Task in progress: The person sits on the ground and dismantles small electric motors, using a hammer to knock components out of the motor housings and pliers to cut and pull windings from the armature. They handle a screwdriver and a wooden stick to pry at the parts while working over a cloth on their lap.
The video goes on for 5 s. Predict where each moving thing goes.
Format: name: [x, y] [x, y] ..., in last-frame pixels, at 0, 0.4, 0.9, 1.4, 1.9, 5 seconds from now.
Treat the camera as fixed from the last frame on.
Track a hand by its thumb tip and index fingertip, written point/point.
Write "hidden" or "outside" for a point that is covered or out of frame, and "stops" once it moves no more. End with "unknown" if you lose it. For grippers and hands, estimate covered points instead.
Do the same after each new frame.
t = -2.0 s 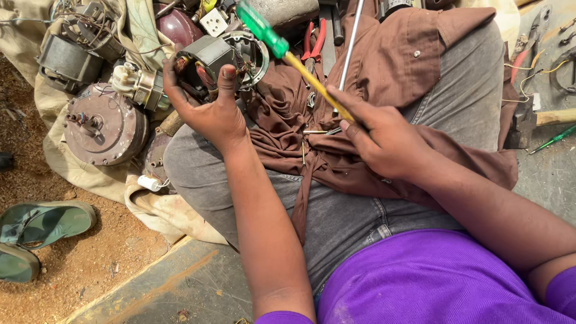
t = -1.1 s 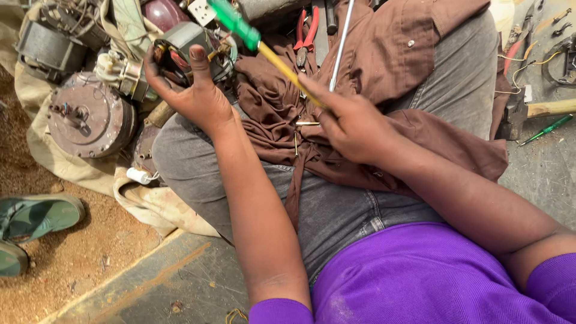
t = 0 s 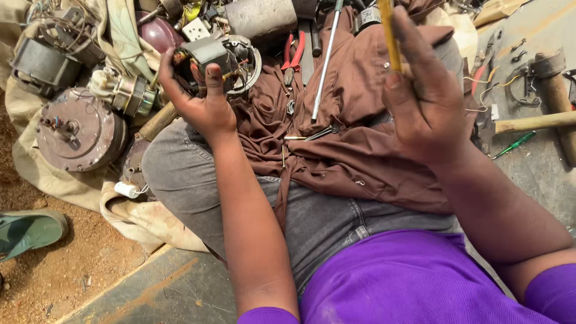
motor stator with copper windings: [203, 63] [181, 71] [154, 79] [154, 86] [192, 83] [202, 77]
round metal motor end bracket: [241, 63] [226, 66] [210, 63] [219, 65] [241, 79] [228, 70]
yellow-shaft screwdriver with green handle: [389, 31] [331, 43] [369, 50] [363, 42] [401, 30] [401, 30]
left hand: [215, 71]/[173, 52] [184, 82]/[152, 68] [139, 92]/[125, 82] [123, 115]/[131, 80] [168, 101]/[183, 66] [184, 91]/[205, 66]
right hand: [383, 83]/[391, 31] [370, 118]/[367, 74] [367, 110]/[370, 56] [368, 71]/[369, 34] [282, 98]/[286, 23] unknown

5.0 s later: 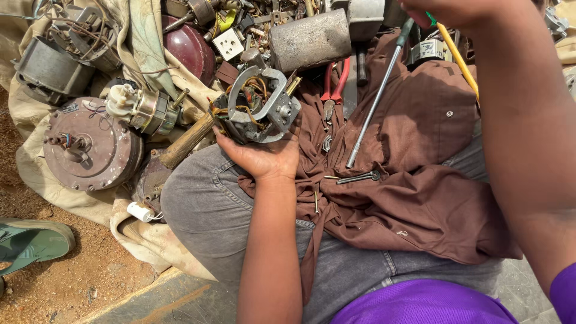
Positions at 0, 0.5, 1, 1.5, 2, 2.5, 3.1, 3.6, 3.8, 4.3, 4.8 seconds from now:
motor stator with copper windings: [236, 110] [236, 111] [234, 108] [236, 108] [244, 106] [248, 106] [225, 120] [240, 117] [239, 118] [239, 117] [243, 120]
round metal motor end bracket: [265, 104] [259, 101] [264, 104] [266, 102] [275, 105] [279, 107] [238, 115] [256, 115] stops
cutting pliers with faded red handles: hidden [363, 138] [314, 178] [318, 178] [316, 169] [322, 163] [337, 128] [334, 123] [333, 121] [331, 123] [333, 130]
left hand: [215, 128]/[239, 95] [213, 130]/[234, 93] [214, 127]/[225, 99] [216, 124]/[231, 96] [222, 124]/[239, 93] [225, 123]/[249, 89] [207, 137]/[229, 102] [216, 126]/[241, 91] [218, 125]/[241, 90] [219, 126]/[242, 94] [219, 126]/[245, 95]

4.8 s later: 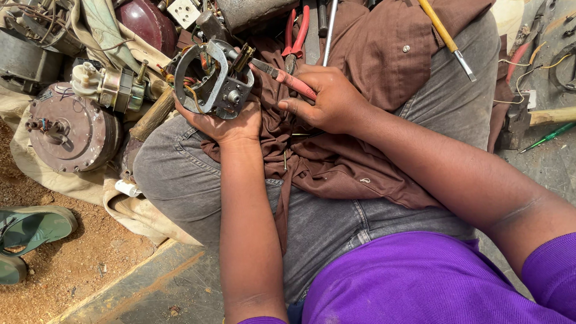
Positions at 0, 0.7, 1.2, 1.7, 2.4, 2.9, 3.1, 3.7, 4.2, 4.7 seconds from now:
motor stator with copper windings: [196, 81] [193, 79] [164, 76] [202, 63] [152, 94] [116, 110] [128, 90] [287, 73] [295, 61] [300, 82]
round metal motor end bracket: [220, 80] [217, 78] [217, 70] [230, 50] [230, 57] [237, 55] stops
cutting pliers with faded red handles: [285, 79] [282, 71] [292, 53] [270, 86] [371, 39] [324, 23] [309, 31] hidden hidden [271, 41]
left hand: [173, 89]/[192, 54] [173, 87]/[193, 56] [169, 92]/[140, 75] [225, 89]/[166, 66] [131, 137]/[122, 97] [79, 132]/[85, 114] [117, 97]/[103, 95] [299, 85]/[275, 47] [312, 96]/[277, 37] [280, 74]/[282, 39]
right hand: [281, 106]/[303, 97] [287, 91]/[294, 85] [294, 73]/[296, 69] [286, 99]/[297, 91] [356, 60]/[353, 46] [311, 55]/[313, 54] [297, 72]/[307, 58] [289, 94]/[284, 63] [312, 63]/[291, 58] [316, 100]/[283, 55]

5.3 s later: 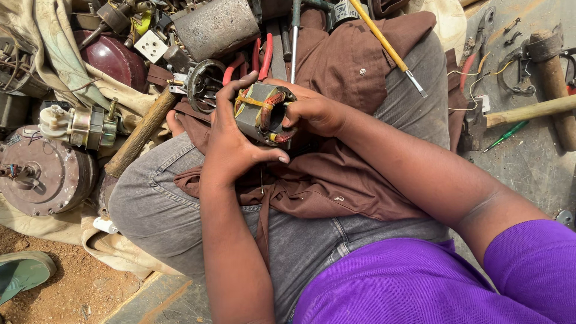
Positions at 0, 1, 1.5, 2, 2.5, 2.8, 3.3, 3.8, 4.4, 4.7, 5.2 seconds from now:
motor stator with copper windings: [265, 112] [165, 101] [175, 255] [201, 232] [329, 166] [341, 162] [323, 162] [290, 158] [270, 163] [245, 177] [248, 172]
cutting pliers with faded red handles: [241, 65] [241, 65] [237, 76] [270, 63] [443, 127] [418, 164] [384, 163] [347, 168] [328, 153] [308, 174] [305, 179]
left hand: [291, 159]/[243, 80] [170, 119]/[155, 98] [227, 241]/[131, 268] [242, 231]/[183, 225] [359, 180]/[311, 148] [359, 179]/[341, 145] [348, 176]/[317, 149] [312, 163]/[289, 157] [302, 179]/[234, 139] [206, 196]/[234, 132] [220, 200]/[239, 133]
right hand: [290, 121]/[253, 94] [277, 78]/[270, 45] [233, 80]/[227, 71] [274, 59]/[276, 62] [481, 162]/[456, 132] [452, 183]/[432, 172] [414, 179]/[399, 174] [350, 205]/[346, 207] [347, 185]/[309, 175] [328, 226]/[322, 212] [317, 216]/[290, 203]

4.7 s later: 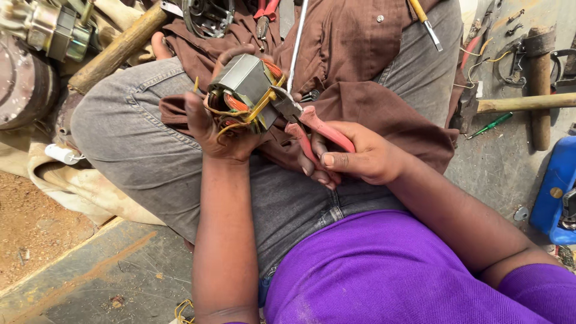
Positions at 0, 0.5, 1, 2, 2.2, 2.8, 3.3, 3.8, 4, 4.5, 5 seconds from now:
motor stator with copper windings: [246, 92] [249, 88] [245, 82] [211, 69] [222, 82] [216, 126] [218, 72] [218, 72] [215, 82] [212, 71] [193, 76]
cutting pliers with faded red handles: [304, 123] [307, 127] [304, 105] [273, 66] [285, 96] [299, 154] [287, 74] [278, 73] [272, 70] [268, 73] [278, 61]
left hand: [199, 96]/[239, 41] [215, 105]/[243, 47] [244, 104]/[222, 44] [184, 93]/[155, 31] [180, 97]/[189, 46] [158, 128]/[219, 76] [167, 84]/[163, 33] [171, 82]/[160, 29] [159, 103]/[164, 38] [164, 84]/[155, 33] [144, 87]/[156, 30]
right hand: [328, 162]/[319, 154] [320, 144]/[290, 132] [294, 138]/[292, 111] [270, 81]/[298, 75] [294, 91]/[286, 120] [296, 145]/[336, 179] [304, 107]/[281, 111] [279, 92]/[279, 55] [267, 88]/[277, 50] [286, 77]/[288, 92] [287, 101]/[271, 88]

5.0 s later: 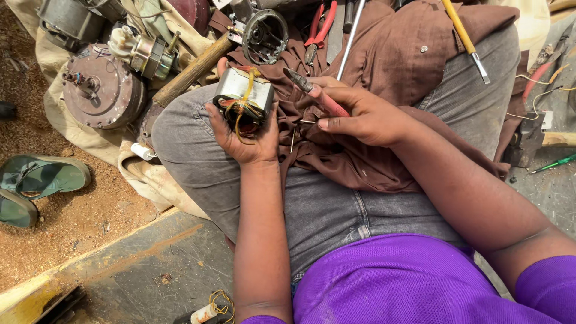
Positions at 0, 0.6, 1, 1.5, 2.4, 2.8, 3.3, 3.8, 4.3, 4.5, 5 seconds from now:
motor stator with copper windings: [244, 99] [255, 98] [268, 94] [261, 108] [263, 104] [292, 79] [281, 94] [288, 112] [276, 110] [265, 105] [318, 117]
cutting pliers with faded red handles: [315, 92] [303, 77] [316, 85] [315, 112] [313, 109] [315, 99] [315, 122] [353, 89] [316, 85] [330, 90] [340, 61]
left hand: [205, 108]/[220, 61] [222, 104]/[224, 60] [254, 101]/[225, 60] [230, 119]/[232, 73] [222, 97]/[228, 57] [289, 99]/[266, 59] [233, 86]/[267, 60] [221, 116]/[230, 65] [222, 128]/[228, 63] [219, 128]/[235, 74] [312, 162]/[283, 73]
right hand: [322, 125]/[308, 112] [322, 98]/[306, 78] [315, 101]/[327, 102] [335, 103]/[327, 132] [309, 128]/[312, 140] [329, 106]/[312, 119] [336, 127]/[345, 155] [350, 147]/[350, 138] [344, 102]/[314, 86] [364, 104]/[348, 95] [334, 121]/[322, 85]

